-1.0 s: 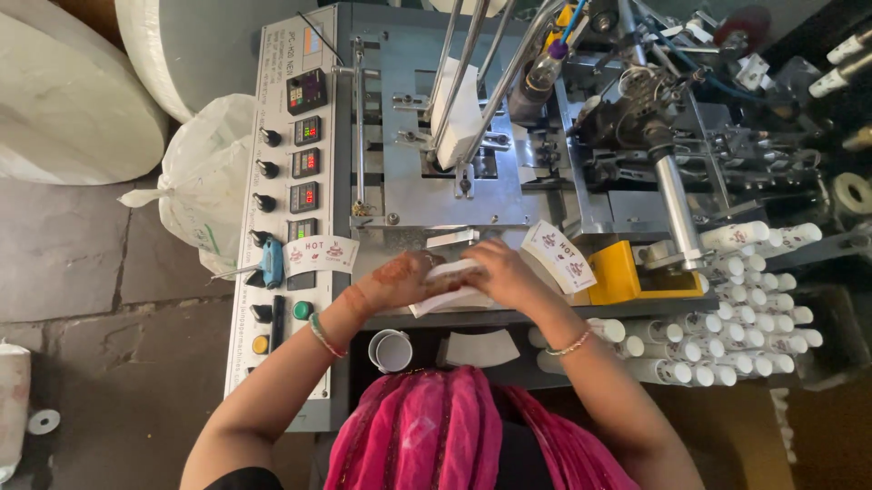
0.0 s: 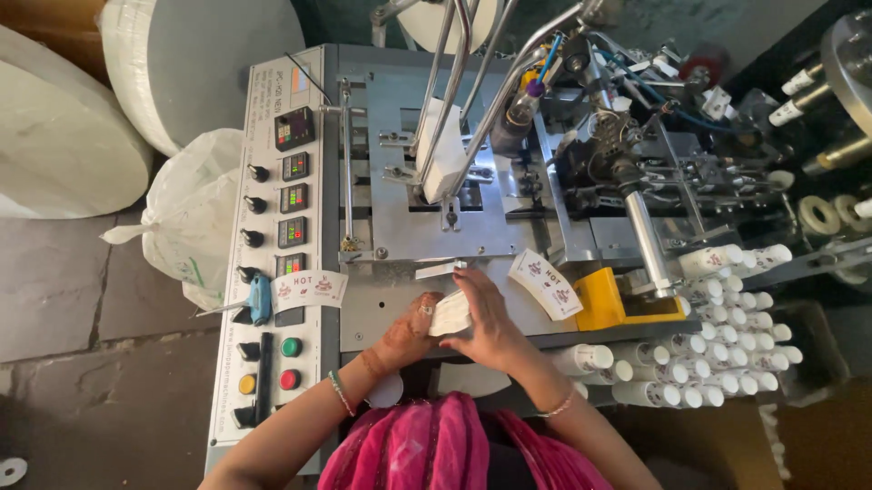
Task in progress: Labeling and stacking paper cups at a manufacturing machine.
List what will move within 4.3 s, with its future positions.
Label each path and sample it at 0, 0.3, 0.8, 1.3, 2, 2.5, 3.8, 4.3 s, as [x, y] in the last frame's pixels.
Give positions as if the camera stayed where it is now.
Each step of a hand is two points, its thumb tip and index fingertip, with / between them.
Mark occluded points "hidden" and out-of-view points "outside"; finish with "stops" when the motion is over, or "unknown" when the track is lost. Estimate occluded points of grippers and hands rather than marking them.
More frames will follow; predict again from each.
thick stack of paper cup blanks: [450, 314] [450, 324] [425, 208] [427, 270] [485, 39] [443, 136] stops
pile of HOT printed cup blanks: [545, 284] [545, 284] [545, 284] [545, 284] [545, 284] [534, 297] [510, 295] [510, 295]
left hand: [446, 327]/[442, 296] [423, 326]/[429, 307] [471, 266]/[471, 198] [430, 249]/[405, 192] [386, 278]/[385, 271] [404, 222]/[405, 232] [476, 402]/[471, 386] [475, 397]/[461, 370]
right hand: [453, 339]/[461, 277] [451, 355]/[458, 291] [466, 288]/[464, 264] [434, 291]/[426, 278] [492, 74]/[496, 78] [495, 245]/[497, 232] [493, 393]/[488, 377] [469, 391]/[481, 366]

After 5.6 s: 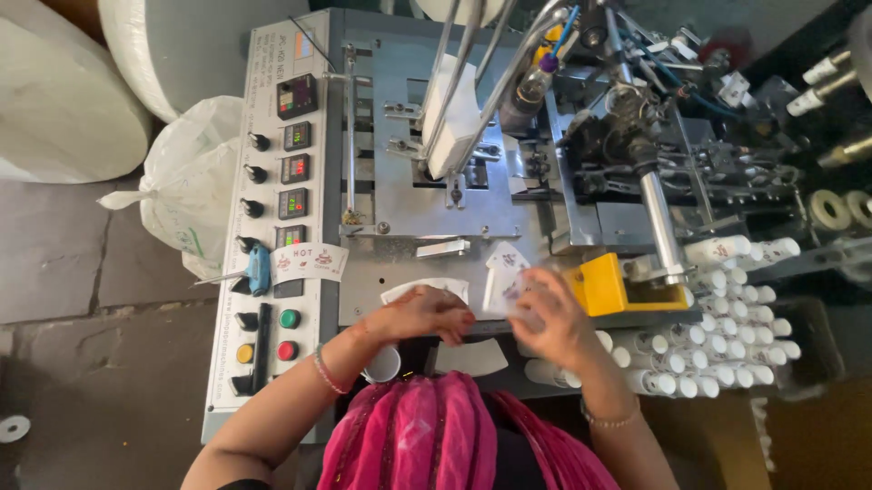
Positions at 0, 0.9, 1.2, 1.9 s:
thin bunch of HOT printed cup blanks: [425, 289] [425, 289] [425, 289] [444, 299]
thin bunch of HOT printed cup blanks: [505, 291] [480, 310] [466, 321] [444, 291]
left hand: [460, 317]/[467, 320] [479, 344]/[467, 316] [473, 338]/[469, 317] [431, 318]/[418, 289]
right hand: [510, 320]/[524, 305] [487, 293]/[481, 284] unknown

